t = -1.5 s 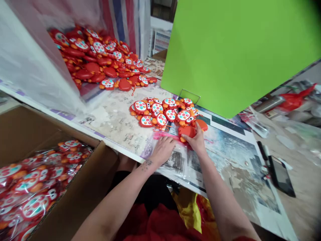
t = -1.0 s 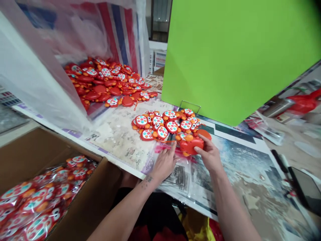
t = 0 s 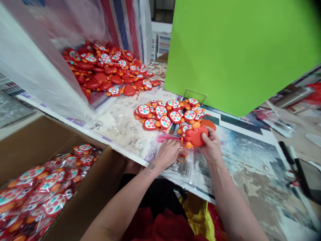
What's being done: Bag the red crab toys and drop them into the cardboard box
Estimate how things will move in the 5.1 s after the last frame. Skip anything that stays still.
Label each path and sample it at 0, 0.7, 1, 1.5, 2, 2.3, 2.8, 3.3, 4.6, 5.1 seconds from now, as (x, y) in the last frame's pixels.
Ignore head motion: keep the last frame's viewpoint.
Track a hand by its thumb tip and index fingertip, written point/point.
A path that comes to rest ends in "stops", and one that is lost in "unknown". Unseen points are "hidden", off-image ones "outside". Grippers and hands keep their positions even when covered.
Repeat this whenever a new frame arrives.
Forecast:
red crab toy: (197, 136) (185, 141) (183, 144) (181, 151) (179, 155) (174, 161) stops
pink peel-off strip: hidden hidden hidden hidden hidden hidden (179, 137) (179, 137) (207, 141) (226, 156)
left hand: (181, 149)/(179, 149) (183, 151)/(182, 150) (182, 147)/(181, 147) (180, 146)/(179, 147) (179, 143)/(179, 145) (176, 143)/(177, 145) (167, 136)/(163, 129) (170, 139)/(168, 142) (169, 144)/(173, 143) (170, 144)/(170, 145)
right hand: (202, 134)/(204, 128) (187, 134)/(183, 129) (183, 136)/(182, 129) (189, 135)/(187, 136) (186, 141)/(180, 134) (185, 139)/(178, 133) (187, 138)/(181, 132) (187, 145)/(181, 145) (215, 143)/(214, 142) (190, 147)/(189, 147)

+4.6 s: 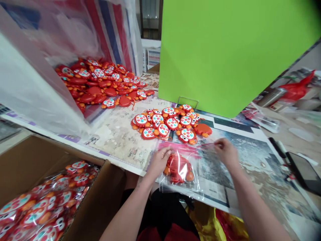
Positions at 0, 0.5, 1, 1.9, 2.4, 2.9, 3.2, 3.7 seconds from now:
red crab toy: (187, 135) (187, 135) (187, 135) (187, 135) (187, 135) (189, 140) (190, 142) (199, 136)
pink peel-off strip: (207, 145) (227, 158) stops
right hand: (214, 146)/(213, 145) (191, 153)/(189, 153) (195, 154)/(195, 153) (190, 154)/(186, 148) (190, 154)/(186, 149) unknown

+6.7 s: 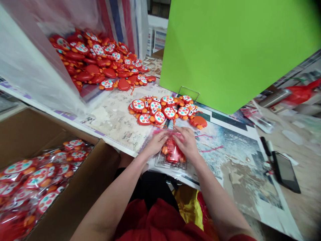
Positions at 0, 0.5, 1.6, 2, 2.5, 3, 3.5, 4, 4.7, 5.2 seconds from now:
red crab toy: (173, 151) (173, 152) (173, 153) (174, 151) (174, 152) (178, 152) (177, 152) (163, 140) hidden hidden
clear plastic bag: (172, 154) (171, 156) (171, 157) (173, 154) (174, 155) (176, 155) (176, 155) (163, 142) hidden hidden
pink peel-off strip: (170, 133) (164, 134) (162, 133) (206, 141) (219, 149) (219, 149) (219, 149) (219, 149) (219, 149) hidden
left hand: (168, 137)/(172, 133) (168, 139)/(174, 135) (168, 139)/(173, 137) (168, 138)/(172, 135) (168, 139)/(169, 140) (169, 139)/(174, 137) (166, 139)/(169, 143) (153, 134)/(156, 127) (164, 142)/(170, 140) (174, 143)/(173, 140)
right hand: (174, 136)/(173, 126) (171, 132)/(166, 123) (170, 133)/(164, 124) (216, 142)/(214, 140) (190, 141)/(189, 141) (191, 142)/(191, 140) (192, 140)/(190, 141) (187, 141)/(185, 137) (177, 147)/(175, 141) (201, 122)/(206, 117)

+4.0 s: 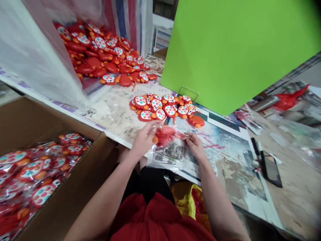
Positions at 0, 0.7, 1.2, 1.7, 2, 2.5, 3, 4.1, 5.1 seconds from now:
red crab toy: (197, 121) (197, 121) (196, 121) (201, 123) (195, 127) (196, 133) (184, 132) (177, 146) (170, 148)
clear plastic bag: (169, 153) (169, 153) (169, 153) (169, 153) (171, 147) (178, 144) (179, 146) (184, 146) (162, 150)
left hand: (156, 128)/(159, 123) (166, 138)/(171, 136) (174, 139)/(172, 137) (175, 139)/(175, 138) (172, 136)/(173, 137) (175, 138)/(178, 131) (181, 141)/(178, 140) (173, 130)/(171, 126) (170, 133)/(173, 130)
right hand: (186, 138)/(185, 135) (176, 143)/(174, 138) (200, 121)/(204, 117) (199, 124)/(205, 121) (196, 130)/(199, 123) (198, 133)/(199, 127) (187, 130)/(184, 125) (190, 131)/(189, 124) (172, 128)/(167, 120)

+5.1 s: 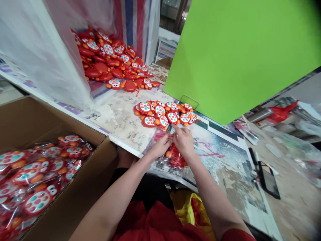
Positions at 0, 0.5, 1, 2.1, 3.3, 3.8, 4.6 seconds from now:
red crab toy: (176, 155) (175, 154) (179, 151) (183, 150) (26, 158) hidden hidden
clear plastic bag: (174, 158) (175, 157) (177, 154) (182, 153) (29, 156) hidden hidden
pink peel-off strip: (172, 135) (212, 155) (218, 155) stops
left hand: (173, 140)/(176, 137) (173, 140)/(176, 137) (172, 139)/(173, 140) (170, 138)/(172, 140) (125, 143)/(101, 116) (159, 175)/(166, 146) (173, 171)/(164, 153)
right hand: (175, 135)/(170, 126) (221, 152)/(221, 152) (189, 142)/(187, 144) (194, 145)/(194, 146) (176, 152)/(173, 146) (176, 154)/(173, 142) (176, 152)/(176, 141)

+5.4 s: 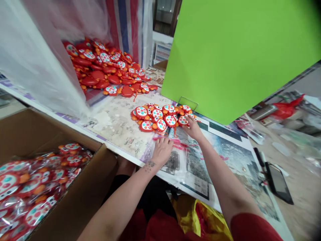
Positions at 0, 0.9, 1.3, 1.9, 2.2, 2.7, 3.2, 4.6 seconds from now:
red crab toy: (184, 120) (205, 136) (195, 142) (188, 146) (187, 146) (187, 138) (178, 145) (175, 155)
clear plastic bag: (172, 158) (172, 158) (177, 160) (178, 161) (178, 161) (178, 161) (177, 163) (182, 160)
left hand: (172, 146)/(172, 144) (172, 146)/(173, 145) (173, 147)/(174, 136) (173, 145)/(173, 139) (172, 145)/(173, 138) (172, 149)/(179, 147) (177, 147)/(176, 148) (173, 138)/(169, 131)
right hand: (182, 126)/(183, 117) (206, 137)/(208, 133) (194, 148)/(199, 139) (188, 152)/(192, 143) (189, 152)/(192, 143) (187, 142)/(189, 136) (182, 139)/(176, 136) (189, 139)/(190, 130)

